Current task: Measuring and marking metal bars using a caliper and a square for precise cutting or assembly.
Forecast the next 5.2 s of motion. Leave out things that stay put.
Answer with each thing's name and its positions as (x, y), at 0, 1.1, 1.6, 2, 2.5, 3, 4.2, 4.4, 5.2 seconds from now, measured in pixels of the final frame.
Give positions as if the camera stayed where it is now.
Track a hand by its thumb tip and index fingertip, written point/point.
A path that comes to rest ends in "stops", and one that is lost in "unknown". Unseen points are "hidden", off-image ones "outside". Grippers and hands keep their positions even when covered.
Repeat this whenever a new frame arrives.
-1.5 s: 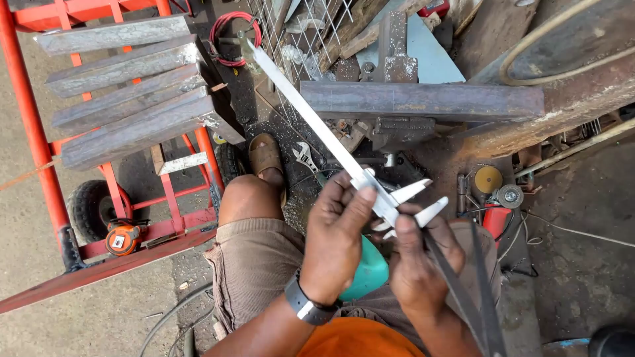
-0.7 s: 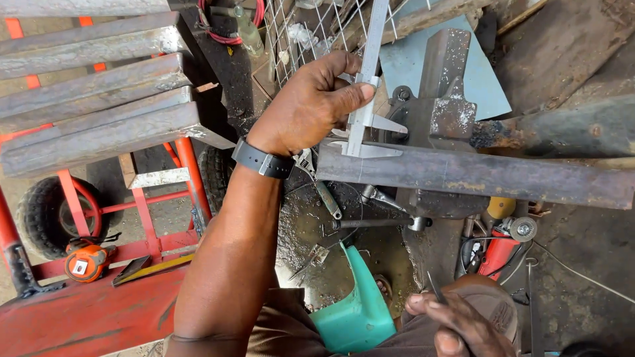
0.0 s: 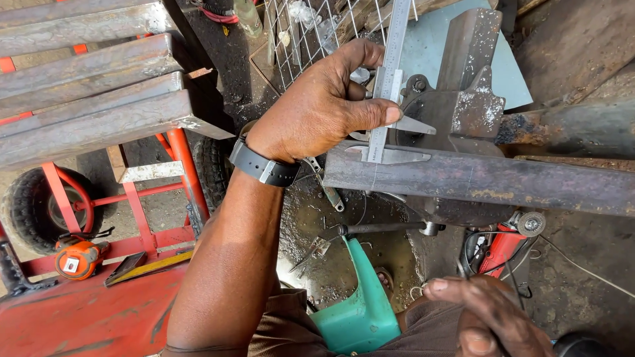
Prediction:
large steel dividers: hidden (534, 305) (507, 295) (530, 263) (528, 255) (523, 249) (518, 249) (526, 239) (532, 228)
right hand: (475, 328)/(470, 281) (510, 289)/(517, 237) (459, 253)/(446, 211) (431, 200)/(424, 179) (430, 208)/(421, 178) (413, 187)/(402, 170) (417, 181)/(411, 167) (433, 186)/(422, 174) (430, 180)/(420, 170)

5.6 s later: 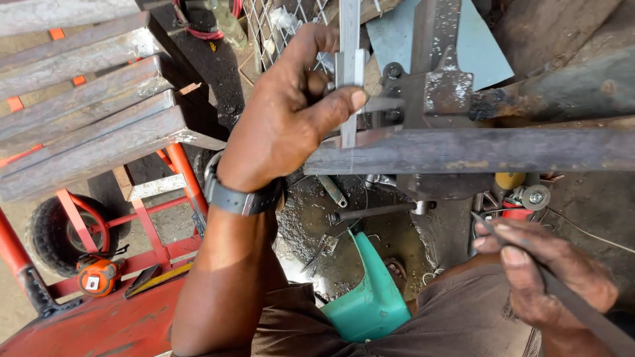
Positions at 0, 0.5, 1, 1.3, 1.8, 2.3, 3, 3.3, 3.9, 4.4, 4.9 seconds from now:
silver vernier caliper: (349, 45) (501, 180) (457, 58) (439, 53) (426, 60) (429, 63) (431, 66) (436, 66) (439, 65) stops
large steel dividers: (573, 302) outside outside (538, 344) (528, 325) (524, 321) (601, 262) (595, 251) (589, 239) (573, 239) (597, 219)
left hand: (360, 93)/(337, 66) (477, 248)/(472, 199) (460, 112)/(449, 73) (443, 103)/(436, 63) (432, 111)/(406, 73) (437, 112)/(410, 79) (441, 113)/(418, 80) (446, 112)/(424, 76) (448, 113)/(431, 77) (449, 113)/(427, 79) (455, 109)/(446, 58)
right hand: (508, 244)/(499, 228) (528, 306)/(518, 283) (500, 301)/(487, 282) (491, 293)/(480, 276) (485, 280)/(472, 268) (481, 278)/(470, 267) (482, 194)/(473, 181) (487, 193)/(475, 173) (474, 181)/(458, 164) (457, 178)/(445, 166) (476, 173)/(463, 157)

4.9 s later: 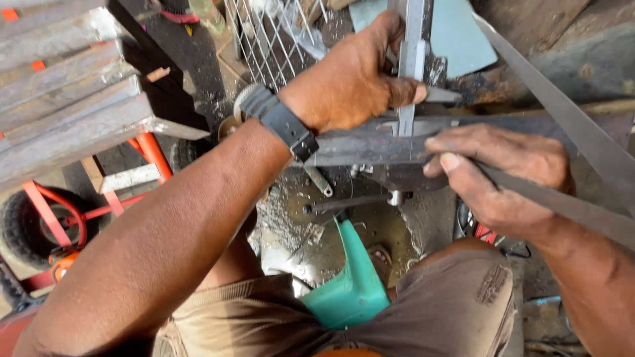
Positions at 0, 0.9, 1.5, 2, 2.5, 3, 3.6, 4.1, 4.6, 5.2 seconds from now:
silver vernier caliper: (412, 40) (412, 38) (412, 39) (416, 53) outside (36, 262) (129, 232) (142, 225) (128, 239) (160, 208)
large steel dividers: (561, 203) (548, 198) (542, 207) outside outside outside (422, 354) outside outside outside
left hand: (426, 89)/(418, 34) (424, 90)/(423, 38) (427, 93)/(428, 39) (412, 103)/(395, 81) outside (42, 251)/(55, 239) (133, 222)/(143, 214) (146, 222)/(149, 209) (153, 250)/(147, 245) (136, 268)/(136, 262)
right hand: (443, 157)/(431, 140) (433, 160)/(419, 144) (440, 153)/(428, 141) (531, 328)/(521, 299) outside outside/(428, 345) (402, 339)/(397, 312) (385, 346)/(381, 321) (381, 347)/(375, 325) (386, 348)/(383, 319)

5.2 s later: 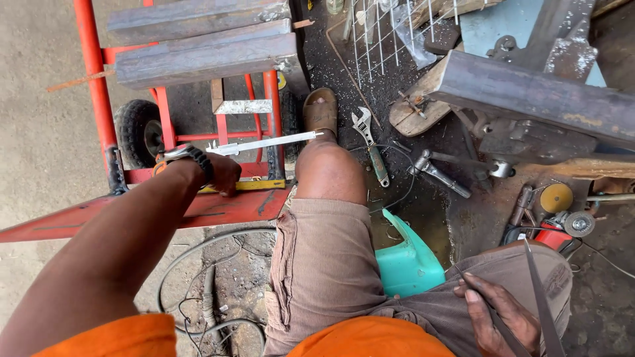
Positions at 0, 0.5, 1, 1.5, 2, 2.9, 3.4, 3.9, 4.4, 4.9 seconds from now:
large steel dividers: (503, 330) outside outside outside outside (598, 190) (582, 189) (583, 183) (567, 189) (576, 187)
yellow-bladed try square: (243, 185) (367, 181) (484, 197) (482, 185) (472, 125) (457, 124) (447, 125) (449, 123) (443, 126) (452, 128)
left hand: (222, 188)/(224, 182) (314, 202)/(353, 168) (465, 206)/(496, 161) (450, 183)/(396, 129) (459, 143)/(441, 130) (430, 104)/(424, 115) (420, 103)/(415, 107) (422, 101)/(413, 111) (419, 101)/(411, 109) (436, 88)/(423, 102)
right hand: (470, 293)/(467, 271) (522, 281)/(513, 256) (599, 235)/(591, 218) (626, 231)/(630, 209) outside (551, 161)/(571, 150) (535, 169)/(560, 155) (539, 162)/(561, 153) (521, 172)/(551, 153) (539, 166)/(559, 158)

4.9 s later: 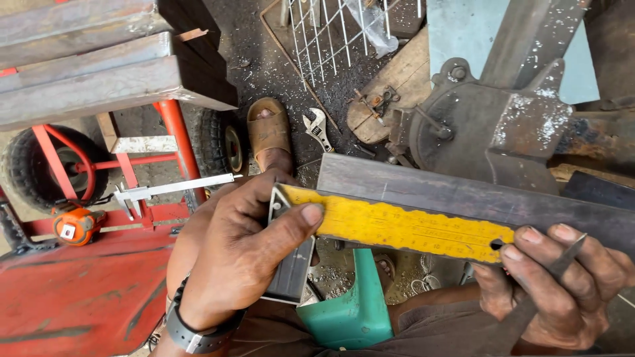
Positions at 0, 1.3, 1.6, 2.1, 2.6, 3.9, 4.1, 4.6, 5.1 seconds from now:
large steel dividers: (524, 310) (522, 315) (519, 317) (524, 317) (512, 325) (618, 302) (619, 281) outside (588, 339)
yellow-bladed try square: (367, 222) (367, 223) (364, 225) (360, 227) (352, 229) (370, 225) (370, 224) (371, 226) (351, 226)
left hand: (318, 206)/(302, 225) (427, 309)/(420, 297) (453, 249)/(468, 227) (449, 237)/(459, 251) (450, 238)/(458, 222) (452, 238)/(439, 287) (457, 240)/(470, 253) (454, 239)/(460, 271) (441, 240)/(451, 249)
right hand: (484, 264)/(509, 260) (480, 264)/(507, 258) (478, 267)/(503, 261) (484, 274)/(506, 266) (465, 277)/(493, 269) (489, 251)/(472, 217) (487, 245)/(461, 213) (569, 254)/(539, 205) (561, 268)/(571, 242)

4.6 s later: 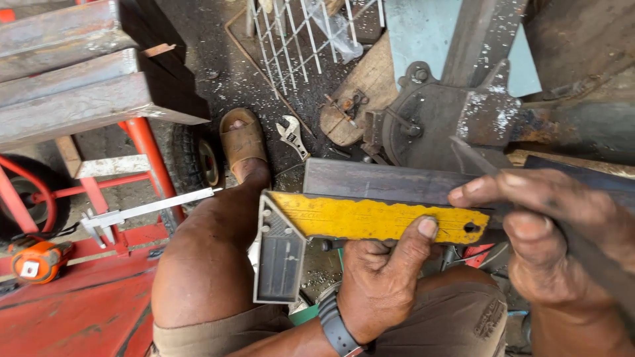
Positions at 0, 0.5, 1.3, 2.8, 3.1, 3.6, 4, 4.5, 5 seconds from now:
large steel dividers: (585, 253) (551, 298) (556, 300) (543, 233) (561, 237) (524, 300) (509, 295) stops
yellow-bladed try square: (352, 219) (333, 223) (340, 224) (346, 222) (346, 217) (343, 223) (334, 222) stops
left hand: (429, 223)/(437, 252) (417, 225)/(427, 233) (420, 224)/(427, 220) (426, 222)/(433, 250) (425, 221)/(428, 256) (423, 224)/(431, 237) (391, 223)/(401, 236) (388, 227)/(399, 236) (388, 228)/(397, 232)
right hand: (525, 221)/(497, 182) (523, 239)/(528, 215) (522, 243)/(526, 216) (446, 222)/(423, 198) (486, 227)/(456, 200) (468, 270)/(484, 245) (464, 265)/(475, 240) stops

